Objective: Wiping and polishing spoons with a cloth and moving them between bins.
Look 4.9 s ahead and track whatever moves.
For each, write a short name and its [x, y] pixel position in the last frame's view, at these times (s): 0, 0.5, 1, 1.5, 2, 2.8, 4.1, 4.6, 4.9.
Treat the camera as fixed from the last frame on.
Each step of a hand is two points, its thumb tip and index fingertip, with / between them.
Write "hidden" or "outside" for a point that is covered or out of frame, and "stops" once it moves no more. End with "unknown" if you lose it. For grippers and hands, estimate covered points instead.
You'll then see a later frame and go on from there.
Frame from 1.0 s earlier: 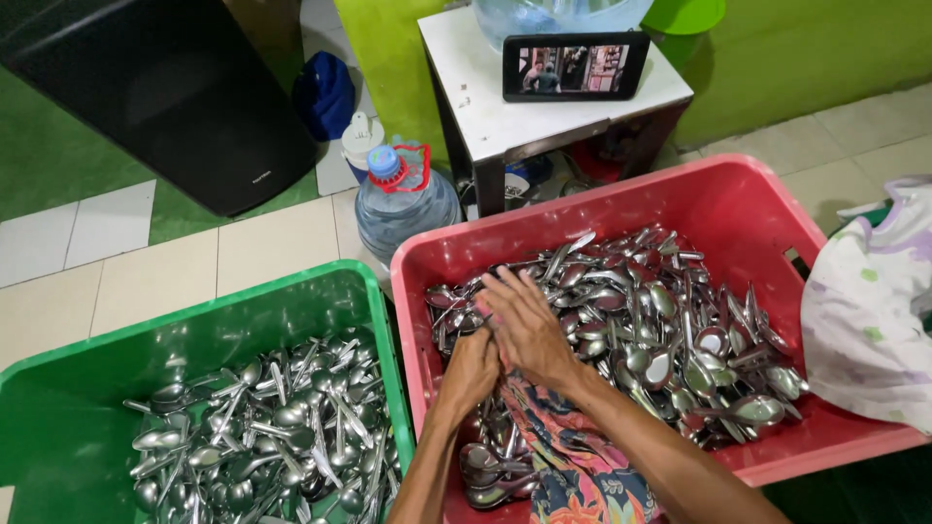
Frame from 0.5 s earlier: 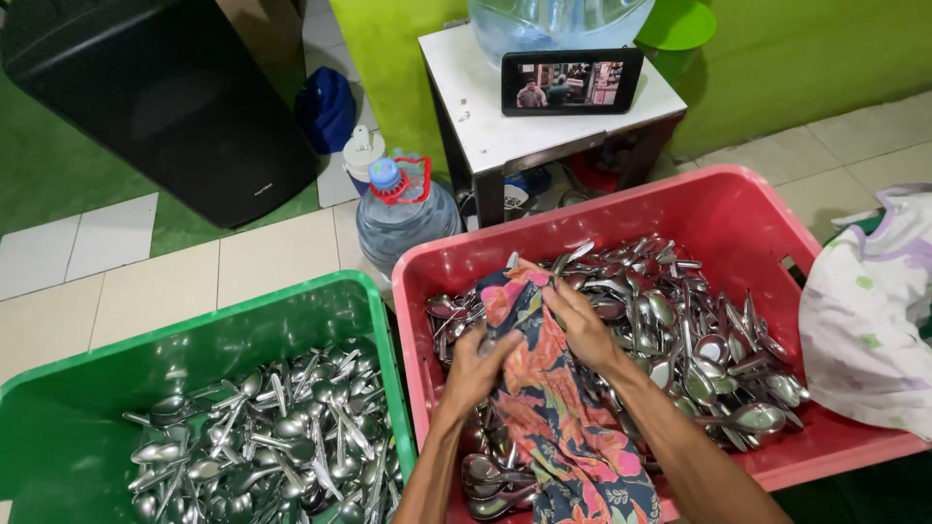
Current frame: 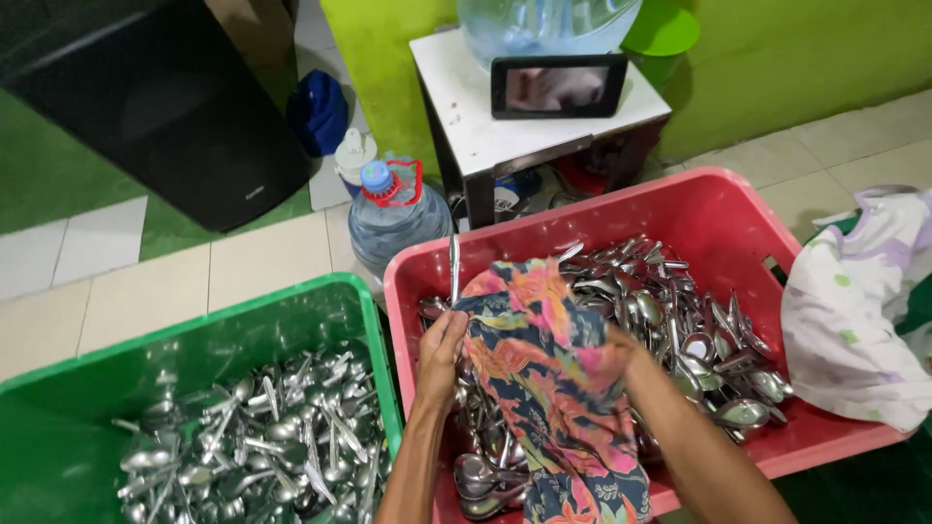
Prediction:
floral cloth: [550, 378] [543, 390] [548, 383] [573, 380] [550, 399] [565, 416] [566, 387] [559, 400] [550, 406]
metal spoon: [454, 279] [510, 275] [508, 307] [507, 337] [442, 308] hidden hidden hidden hidden
metal spoon: hidden hidden hidden hidden hidden hidden [512, 303] [512, 287] [474, 311]
left hand: [465, 315]/[475, 319] [495, 335]/[505, 338] [498, 351]/[509, 347] [495, 349]/[504, 353] [478, 319]/[492, 324] [503, 347]/[509, 354] [485, 337]/[494, 338] [502, 343]/[510, 331] [491, 323]/[504, 319]
right hand: [591, 272]/[573, 290] [502, 324]/[499, 312] [547, 318]/[553, 316] [564, 296]/[557, 306] [527, 349]/[513, 325] [511, 334]/[531, 318] [548, 299]/[544, 313] [532, 319]/[517, 315] [539, 325]/[502, 329]

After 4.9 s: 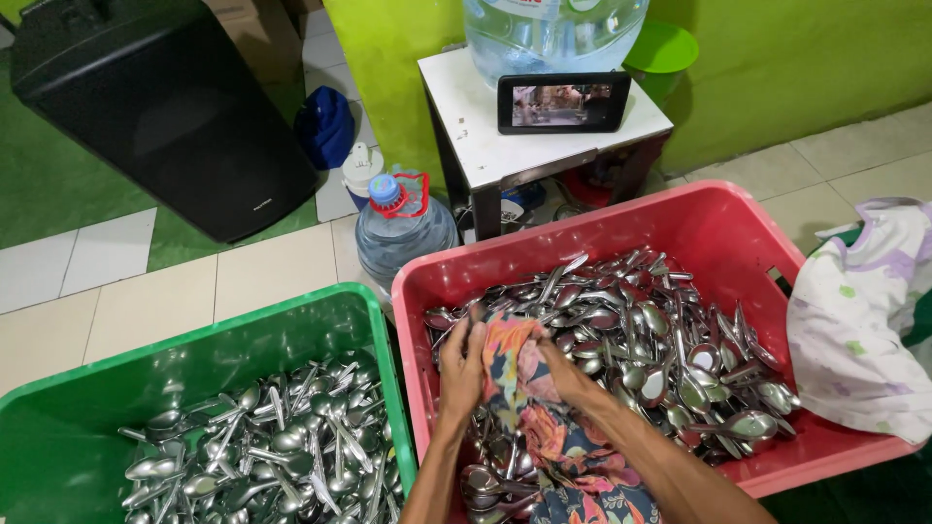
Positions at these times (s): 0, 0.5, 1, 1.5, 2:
floral cloth: [550, 415] [538, 426] [550, 426] [570, 445] [573, 431]
metal spoon: [475, 320] [452, 329] [418, 331] hidden hidden
left hand: [492, 332]/[504, 328] [449, 328]/[470, 323] [420, 333]/[442, 329] [501, 358]/[515, 370] [480, 353]/[493, 343]
right hand: [539, 333]/[503, 338] [489, 371]/[481, 350] [512, 384]/[505, 374] [522, 340]/[520, 334] [535, 303]/[554, 278]

